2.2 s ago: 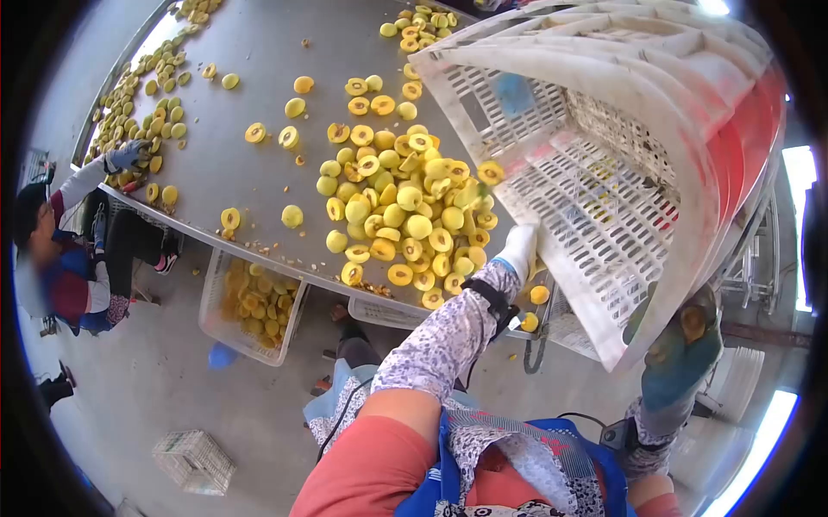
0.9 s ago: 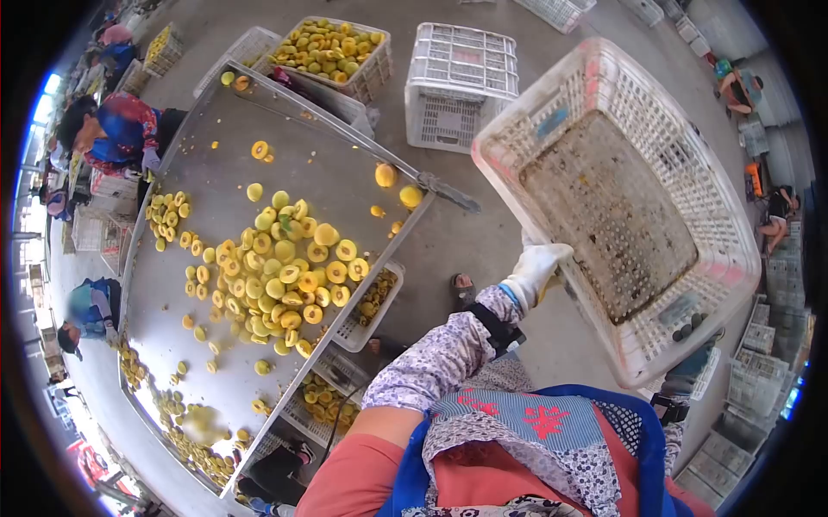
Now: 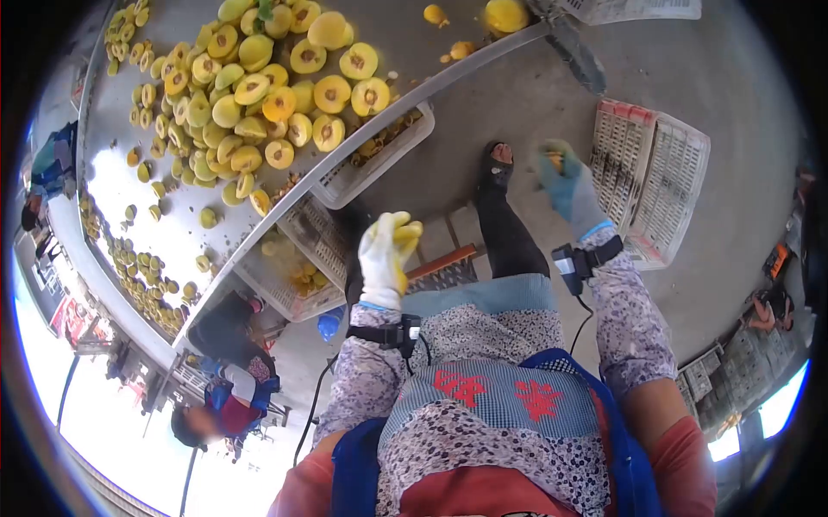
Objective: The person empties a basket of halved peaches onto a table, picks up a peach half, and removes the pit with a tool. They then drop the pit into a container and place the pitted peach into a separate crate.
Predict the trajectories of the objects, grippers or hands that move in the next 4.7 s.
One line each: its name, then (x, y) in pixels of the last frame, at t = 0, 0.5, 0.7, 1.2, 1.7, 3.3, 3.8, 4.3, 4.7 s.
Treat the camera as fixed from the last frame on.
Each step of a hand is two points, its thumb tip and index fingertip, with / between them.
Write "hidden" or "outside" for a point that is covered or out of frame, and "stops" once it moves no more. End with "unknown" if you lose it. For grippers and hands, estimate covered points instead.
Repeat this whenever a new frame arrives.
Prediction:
small pitting tool: (555, 159) hidden hidden hidden (388, 196) (327, 216) (297, 197) (304, 187) (307, 220)
folding stool with woven seat: (442, 269) (427, 290) (427, 276) hidden hidden hidden hidden hidden hidden
yellow peach half: (260, 200) (260, 200) (260, 200) (260, 200) (260, 200) (285, 243) (280, 214) (282, 200) (289, 207)
left hand: (391, 218)/(401, 219) (306, 284)/(297, 277) (303, 251)/(301, 248) (311, 240)/(308, 239) (252, 269)/(243, 269) (260, 256)/(265, 223) (281, 201)/(264, 200) (257, 204)/(280, 178) (276, 203)/(284, 184)
right hand: (544, 166)/(548, 152) (435, 268)/(440, 265) (439, 258)/(443, 252) (389, 175)/(382, 167) (379, 208)/(371, 191) (331, 227)/(328, 220) (300, 217)/(301, 188) (310, 196)/(303, 196) (315, 217)/(334, 237)

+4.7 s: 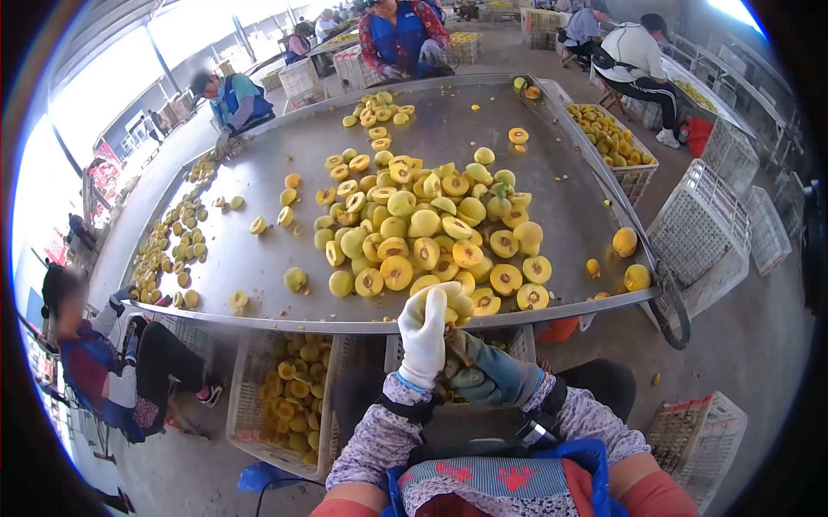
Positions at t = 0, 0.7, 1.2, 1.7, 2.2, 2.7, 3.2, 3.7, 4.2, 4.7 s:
small pitting tool: (449, 328) (456, 353) (444, 322) (440, 306) (439, 319) (442, 321) (442, 333) (445, 332) (457, 341) (466, 348)
yellow peach half: (342, 283) (342, 283) (336, 265) (427, 293) (434, 307) (440, 304) (441, 320) (445, 319) (454, 322) (321, 332)
left hand: (439, 292)/(454, 288) (276, 317)/(266, 311) (348, 271)/(342, 257) (417, 285)/(421, 268) (429, 291)/(441, 288) (421, 282)/(446, 279) (424, 296)/(444, 287) (430, 286)/(458, 292) (444, 289)/(472, 310) (284, 306)/(308, 298)
right hand: (461, 329)/(450, 367) (449, 368)/(461, 368) (435, 338)/(439, 336) (430, 328)/(426, 315) (430, 329)/(444, 322) (449, 325)/(436, 337) (450, 335)/(440, 366) (447, 339)/(437, 355) (467, 341)/(457, 344) (457, 355)/(466, 350)

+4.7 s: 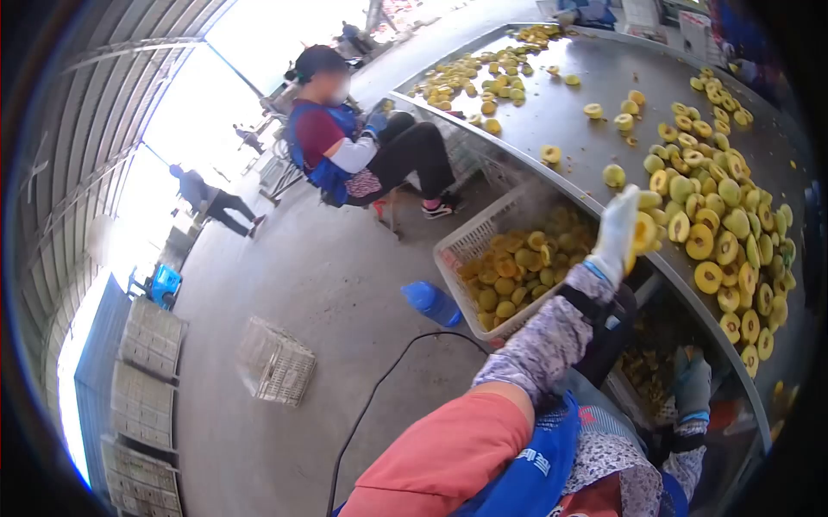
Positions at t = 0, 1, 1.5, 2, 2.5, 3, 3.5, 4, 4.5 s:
small pitting tool: (688, 352) (722, 302) (718, 308) (709, 318) (720, 319) (700, 344) (683, 361) (697, 333) (720, 303)
yellow peach half: (678, 227) (713, 224) (725, 292) (721, 302) (723, 310) (720, 321) (656, 229) hidden hidden
yellow peach half: hidden hidden (703, 239) (703, 239) (703, 239) (703, 239) (703, 239) (693, 233) (744, 263)
left hand: (632, 187)/(650, 198) (727, 237)/(724, 233) (725, 299)/(741, 274) (730, 264)/(735, 298) (736, 286)/(738, 297) (739, 301)/(724, 333) (661, 191)/(667, 197) (686, 250)/(684, 213) (728, 241)/(730, 237)
right hand: (681, 350)/(685, 353) (714, 308)/(712, 307) (713, 311)/(707, 308) (703, 318)/(688, 323) (724, 321)/(696, 339) (710, 330)/(687, 358) (674, 362)/(677, 367) (688, 335)/(694, 339) (713, 309)/(711, 307)

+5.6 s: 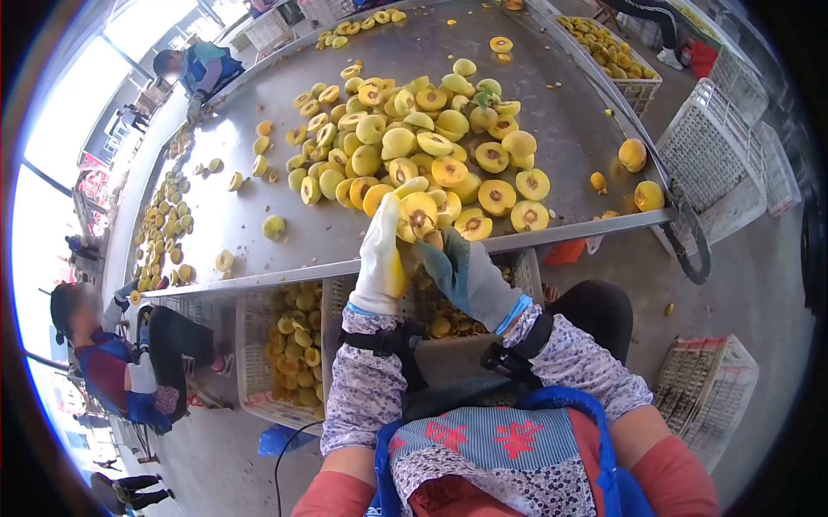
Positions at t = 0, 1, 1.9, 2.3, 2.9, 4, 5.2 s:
small pitting tool: (431, 237) (441, 242) (449, 250) (445, 252) (441, 252) (433, 264) (452, 232)
yellow peach half: (415, 216) (436, 230) (446, 241) (449, 243) (439, 243) (443, 256) hidden
left hand: (417, 216)/(420, 189) (439, 218)/(431, 201) (420, 222)/(445, 207) (410, 215)/(450, 214) (403, 208)/(442, 219) (431, 221)/(466, 243) (428, 198)/(431, 193)
right hand: (424, 253)/(430, 251) (430, 257)/(443, 247) (441, 259)/(447, 261) (434, 260)/(440, 272) (435, 265)/(432, 262) (439, 262)/(442, 313) (438, 259)/(447, 240)

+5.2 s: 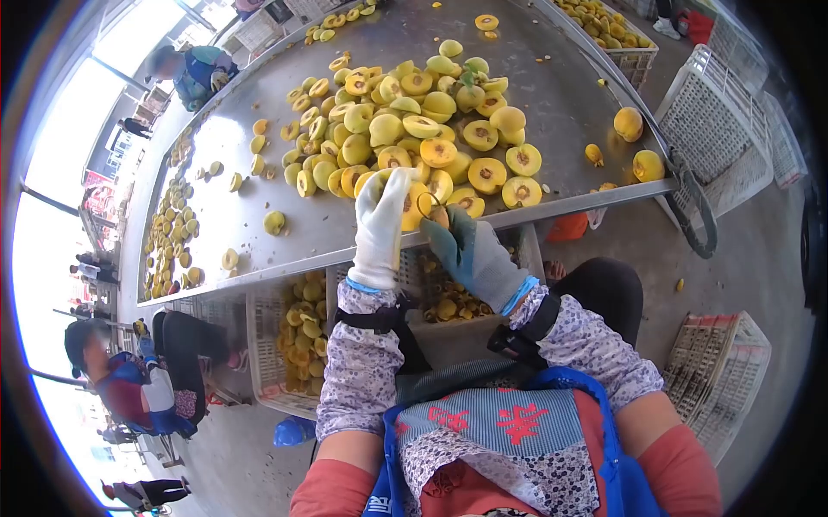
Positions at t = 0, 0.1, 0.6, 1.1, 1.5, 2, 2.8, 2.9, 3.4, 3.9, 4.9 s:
small pitting tool: (437, 213) (434, 218) (420, 232) (424, 238) (401, 251) (427, 251) (420, 234) (419, 231) (414, 220) (418, 224) (417, 231)
yellow peach half: (413, 206) (409, 210) (404, 219) (418, 223) (393, 229) hidden hidden hidden hidden hidden hidden
yellow peach half: (367, 185) (367, 185) (367, 185) (367, 185) (367, 185) (367, 185) (399, 188) (411, 188) (383, 211) (395, 216) (412, 216)
left hand: (409, 181)/(414, 176) (425, 201)/(418, 182) (390, 198)/(400, 189) (391, 184)/(428, 203) (359, 193)/(394, 197) (320, 201)/(308, 196) (400, 179)/(408, 170) (393, 179)/(409, 166) (390, 204)/(373, 183) (368, 204)/(386, 187) (385, 195)/(409, 189)
right hand: (424, 242)/(434, 222) (426, 235)/(435, 223) (407, 250)/(416, 248) (416, 247)/(413, 263) (404, 264)/(425, 299) (429, 270)/(438, 254) (460, 207)/(455, 189) (457, 210)/(454, 188) (411, 241)/(415, 225) (405, 242)/(408, 237) (412, 234)/(414, 275)

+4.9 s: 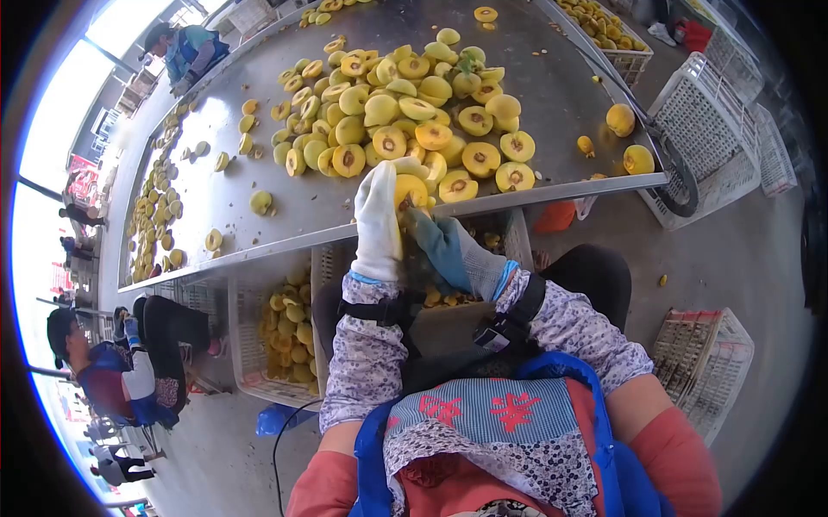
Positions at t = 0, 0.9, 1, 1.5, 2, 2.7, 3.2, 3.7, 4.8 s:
small pitting tool: (413, 208) (431, 201) (432, 198) (423, 211) (428, 218) (448, 203) (440, 211) (451, 220) (456, 227)
yellow peach half: (409, 193) (410, 192) (407, 189) (411, 201) (417, 203) (435, 192) (428, 197) (437, 208) (447, 194)
left hand: (383, 170)/(407, 167) (412, 192)/(401, 156) (384, 173)/(397, 152) (407, 182)/(407, 166) (413, 198)/(407, 173) (434, 185)/(433, 154) (419, 183)/(421, 166) (452, 206)/(441, 182) (431, 179)/(453, 197)
right hand: (408, 211)/(408, 253) (423, 211)/(426, 212) (422, 213)/(424, 208) (420, 227)/(438, 222) (415, 232)/(421, 230) (436, 214)/(433, 230) (432, 223)/(433, 223) (440, 231)/(450, 225) (445, 240)/(447, 234)

